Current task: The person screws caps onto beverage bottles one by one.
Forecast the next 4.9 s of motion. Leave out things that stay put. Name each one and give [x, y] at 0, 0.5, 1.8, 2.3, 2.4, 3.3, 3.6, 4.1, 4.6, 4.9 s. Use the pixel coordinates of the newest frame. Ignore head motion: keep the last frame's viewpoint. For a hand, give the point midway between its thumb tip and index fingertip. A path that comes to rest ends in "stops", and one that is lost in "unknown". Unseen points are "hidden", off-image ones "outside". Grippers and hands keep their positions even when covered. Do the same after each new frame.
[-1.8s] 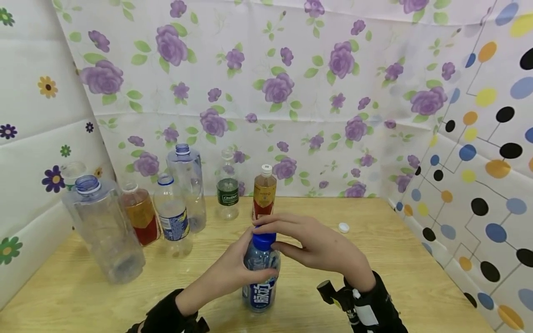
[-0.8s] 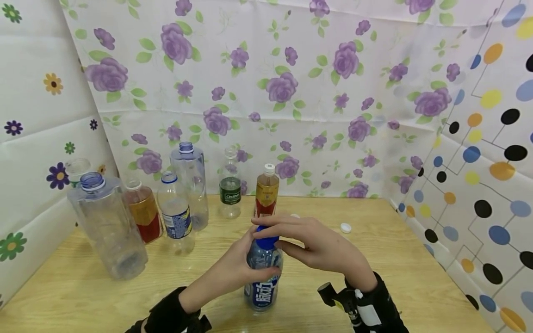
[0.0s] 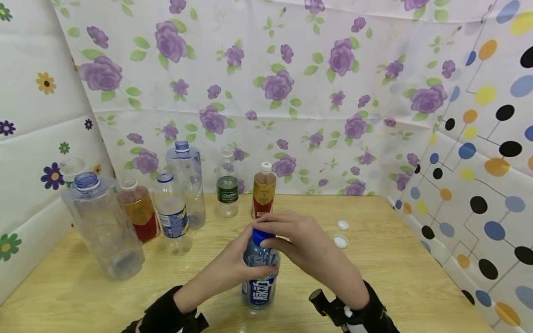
blue sports drink bottle: [260, 273] [258, 277] [262, 280] [261, 281] [261, 280] [256, 214] stops
wide blue bottle cap: [262, 236] [262, 239] [262, 243] [263, 243] [263, 243] [258, 180] stops
left hand: [268, 237] [268, 241] [272, 245] [261, 250] [260, 253] [253, 202] [253, 203] [230, 189] [169, 175] [170, 189]
right hand: [256, 232] [255, 237] [253, 240] [252, 242] [253, 242] [299, 212] [299, 213] [300, 215] stops

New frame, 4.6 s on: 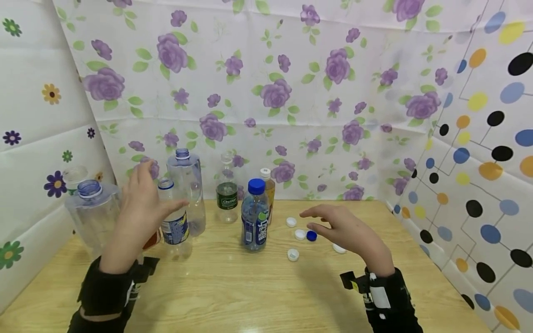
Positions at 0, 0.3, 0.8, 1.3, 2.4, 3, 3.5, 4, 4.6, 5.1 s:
clear bottle with blue and yellow label: [175, 223] [174, 222] [180, 223] [235, 252] [257, 278] stops
small dark blue bottle cap: [311, 236] [311, 236] [311, 236] [311, 236] [312, 237] [304, 224] [278, 219] [261, 228] [256, 234] [255, 238]
left hand: [170, 181] [171, 195] [183, 202] [236, 227] [264, 253] stops
right hand: [301, 219] [301, 220] [300, 221] [301, 222] [304, 238] [295, 224] [270, 218] [260, 226] [256, 236] [260, 236]

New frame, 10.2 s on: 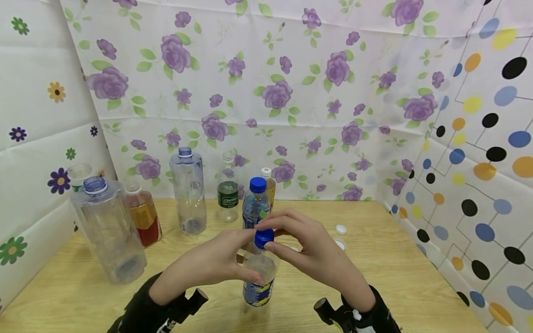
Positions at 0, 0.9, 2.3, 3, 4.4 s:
small dark blue bottle cap: [264, 237] [265, 237] [266, 241] [266, 243] [272, 249]
left hand: [265, 250] [266, 251] [266, 252] [266, 254] [273, 258]
right hand: [260, 236] [260, 238] [262, 242] [263, 245] [264, 249]

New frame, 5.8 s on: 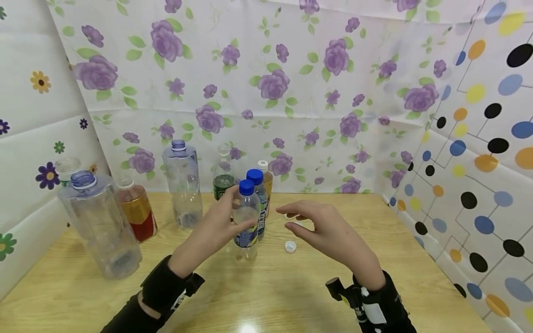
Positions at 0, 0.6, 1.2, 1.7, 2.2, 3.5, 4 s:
tall clear bluish bottle: [183, 185] [183, 185] [183, 185] [185, 183] [185, 180] [280, 268] [278, 279]
left hand: [246, 201] [239, 199] [178, 168] [181, 170] [185, 163] [278, 247] [279, 255]
right hand: [278, 216] [282, 217] [298, 207] [301, 208] [303, 207] [307, 209] [300, 220]

